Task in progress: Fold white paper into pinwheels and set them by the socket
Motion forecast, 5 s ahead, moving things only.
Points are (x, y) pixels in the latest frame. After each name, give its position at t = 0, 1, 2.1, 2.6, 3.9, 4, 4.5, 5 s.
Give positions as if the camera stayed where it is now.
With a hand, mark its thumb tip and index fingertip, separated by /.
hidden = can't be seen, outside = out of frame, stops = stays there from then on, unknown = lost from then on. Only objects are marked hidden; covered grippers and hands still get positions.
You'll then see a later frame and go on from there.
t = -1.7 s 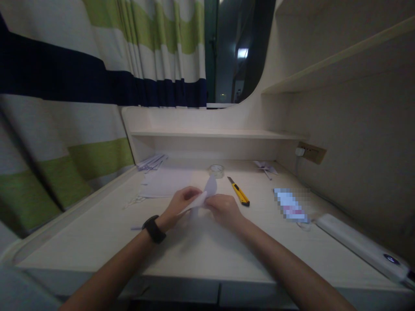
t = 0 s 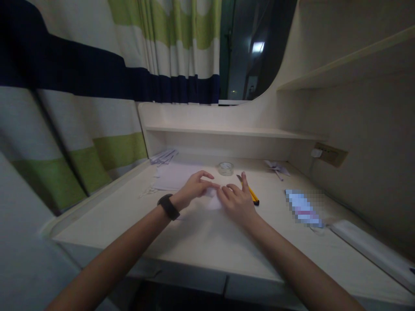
white paper pinwheel: (213, 194) (230, 180) (240, 191) (234, 191) (217, 201) stops
left hand: (218, 186)/(214, 179) (186, 213)/(185, 213) (225, 188)/(229, 190) (225, 190)/(228, 191) (219, 194)/(224, 191) (218, 193)/(224, 191) (219, 191)/(223, 194) (220, 194)/(223, 196)
right hand: (222, 194)/(218, 192) (231, 184)/(232, 184) (239, 196)/(234, 190) (234, 195)/(232, 189) (234, 198)/(225, 193) stops

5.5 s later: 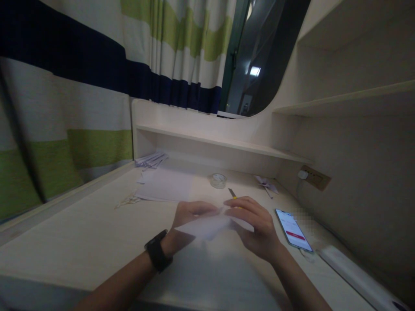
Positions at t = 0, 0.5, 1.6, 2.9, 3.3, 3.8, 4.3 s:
white paper pinwheel: (213, 225) (213, 227) (218, 233) (217, 225) (217, 227) (224, 219) (227, 212)
left hand: (217, 213)/(218, 214) (219, 215)/(221, 215) (218, 219)/(221, 220) (220, 222)/(224, 218) (219, 223)/(223, 220) (218, 222)/(224, 220) (216, 213)/(221, 213)
right hand: (232, 221)/(224, 214) (233, 225)/(223, 218) (233, 232)/(224, 221) (233, 220)/(226, 216) (233, 221)/(226, 218) (232, 216)/(230, 218) (226, 218)/(228, 213)

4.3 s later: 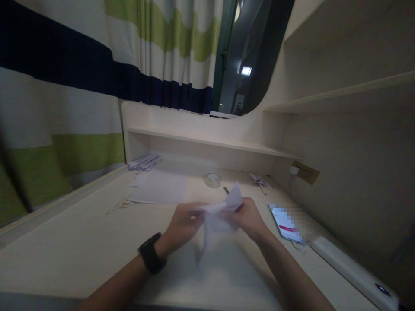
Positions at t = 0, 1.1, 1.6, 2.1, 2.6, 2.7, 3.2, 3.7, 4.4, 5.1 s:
white paper pinwheel: (220, 210) (223, 186) (220, 185) (213, 183) (215, 189) (211, 187) (205, 183) (205, 179) (214, 175) (241, 167)
rolled white paper stick: (204, 244) (208, 206) (204, 215) (202, 210) (204, 208) (202, 211) (207, 207) (209, 205) (217, 197) (241, 186)
left hand: (209, 212)/(214, 211) (206, 207)/(211, 211) (208, 209)/(210, 212) (205, 205)/(208, 208) (213, 225)/(211, 226) (211, 222)/(209, 224) (208, 210)/(209, 207) (187, 187)/(191, 191) (195, 200)/(193, 193) (204, 225)/(207, 220)
right hand: (219, 216)/(222, 212) (229, 197)/(229, 196) (220, 201)/(216, 200) (215, 204)/(215, 199) (196, 228)/(196, 203) (198, 226)/(194, 206) (205, 217)/(205, 218) (208, 216)/(206, 215) (216, 206)/(217, 207) (238, 192)/(239, 194)

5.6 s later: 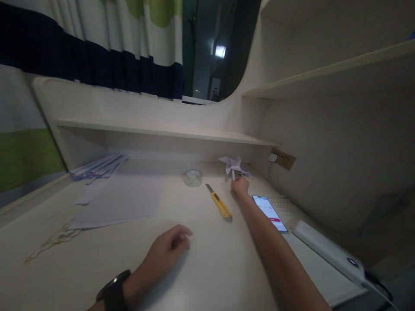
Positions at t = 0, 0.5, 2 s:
left hand: (187, 242)/(190, 238) (188, 242)/(190, 242) (154, 221)/(153, 199)
right hand: (234, 183)/(235, 183) (237, 183)/(239, 182) (211, 205)/(207, 202)

